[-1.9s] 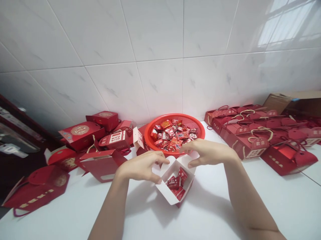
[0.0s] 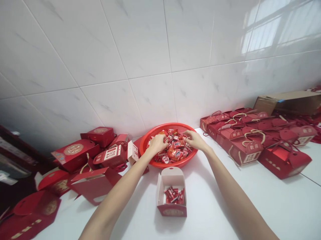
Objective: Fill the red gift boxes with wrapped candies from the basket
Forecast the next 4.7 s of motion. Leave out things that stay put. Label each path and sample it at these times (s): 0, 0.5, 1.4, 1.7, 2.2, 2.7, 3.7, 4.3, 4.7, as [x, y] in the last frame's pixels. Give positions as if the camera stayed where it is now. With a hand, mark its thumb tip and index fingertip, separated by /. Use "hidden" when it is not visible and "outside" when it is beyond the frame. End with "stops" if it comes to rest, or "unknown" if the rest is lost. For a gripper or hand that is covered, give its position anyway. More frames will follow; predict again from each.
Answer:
small red gift box with gold emblem: [172, 196] [172, 196] [172, 196] [172, 196] [171, 197] [173, 204] [173, 204] [173, 201] [175, 201]
red wrapped candy: hidden [186, 134] [172, 155] [175, 188] hidden hidden hidden hidden hidden
left hand: [167, 144]/[166, 143] [185, 137]/[183, 136] [162, 145]/[163, 143] [158, 175]/[162, 176] [165, 197]/[167, 189] [174, 197]/[176, 179] [170, 206]/[165, 198] [169, 201]/[169, 190] [172, 201]/[171, 189]
right hand: [184, 139]/[181, 136] [186, 136]/[184, 132] [175, 155]/[175, 156] [178, 173]/[175, 174] [180, 186]/[179, 180] [179, 191]/[173, 180] [179, 195]/[181, 186] [180, 188]/[179, 180] [179, 200]/[175, 180]

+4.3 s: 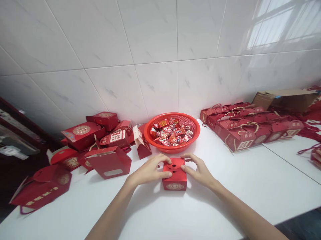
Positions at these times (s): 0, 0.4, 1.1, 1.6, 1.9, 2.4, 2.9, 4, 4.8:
small red gift box with gold emblem: [175, 175] [177, 174] [182, 172] [182, 173] [182, 172] [182, 172] [183, 172] [214, 173] [271, 146]
left hand: [172, 174]/[172, 166] [175, 174]/[173, 166] [181, 174]/[178, 163] [181, 171]/[179, 163] [180, 168]/[179, 163] [180, 168]/[179, 163] [180, 167]/[180, 163] [200, 186]/[198, 167] [201, 199]/[204, 189]
right hand: [182, 164]/[180, 159] [180, 173]/[176, 159] [185, 176]/[179, 155] [185, 167]/[179, 156] [184, 167]/[179, 156] [184, 167]/[179, 156] [185, 167]/[180, 155] [214, 182]/[216, 165] [261, 144]/[296, 137]

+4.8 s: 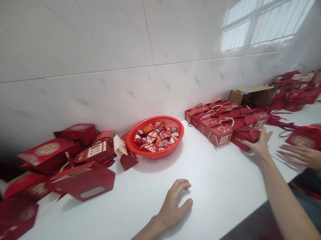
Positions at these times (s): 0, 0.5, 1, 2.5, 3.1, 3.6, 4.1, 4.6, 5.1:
red gift box with oblong window: [85, 181] [85, 181] [85, 181] [155, 176] stops
left hand: [190, 201]/[192, 190] [188, 238]/[214, 236] [111, 209]/[133, 192] [154, 158]/[154, 157] [146, 139]/[153, 143] [172, 143]/[173, 132] unknown
right hand: [238, 137]/[263, 127] [230, 134]/[243, 123] [171, 162]/[167, 150] [163, 179]/[162, 164] [163, 181]/[163, 160] [173, 162]/[168, 153] stops

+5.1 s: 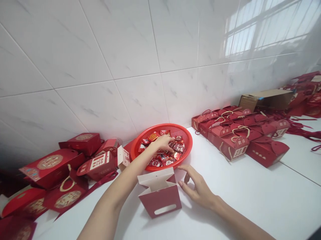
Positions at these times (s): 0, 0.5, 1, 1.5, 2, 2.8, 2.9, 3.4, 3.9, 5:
handful of red wrapped candies: hidden [172, 138] [170, 132] [184, 133] [184, 134] [180, 135] [179, 134] [180, 134] [180, 134] [178, 133]
left hand: [172, 151]/[174, 145] [170, 139]/[172, 134] [168, 134]/[168, 129] [175, 158]/[182, 148] [172, 138]/[171, 143] [165, 131]/[166, 135] [162, 134]/[163, 136] [161, 138]/[159, 136] [167, 136]/[163, 139] [161, 148]/[162, 147]
right hand: [181, 182]/[177, 169] [185, 155]/[182, 152] [172, 130]/[176, 131] [184, 127]/[184, 128] [184, 128]/[184, 129] [178, 130]/[179, 130] [178, 130]/[179, 130] [180, 130]/[180, 130] stops

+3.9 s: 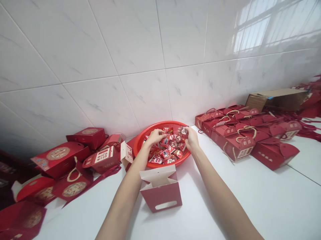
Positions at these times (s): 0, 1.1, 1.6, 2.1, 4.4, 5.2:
left hand: [169, 134]/[166, 136] [163, 145]/[164, 144] [170, 152]/[172, 139] [171, 152]/[175, 139] unknown

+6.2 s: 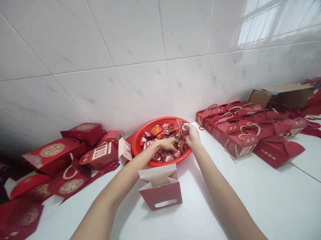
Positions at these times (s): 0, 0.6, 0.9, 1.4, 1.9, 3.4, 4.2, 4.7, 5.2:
handful of red wrapped candies: [183, 128] [183, 127] [183, 127] [179, 127] [180, 127] [182, 127] [174, 123] [167, 128] [156, 154]
left hand: [176, 152]/[178, 149] [175, 132]/[173, 132] [172, 126]/[171, 125] [170, 122]/[171, 123] [169, 126]/[169, 129] unknown
right hand: [184, 124]/[186, 125] [184, 124]/[186, 124] [183, 124]/[186, 125] [179, 125]/[182, 125] [181, 125]/[184, 125] [183, 124]/[187, 125] [174, 123]/[177, 118] [166, 132]/[170, 121] [153, 157]/[150, 147]

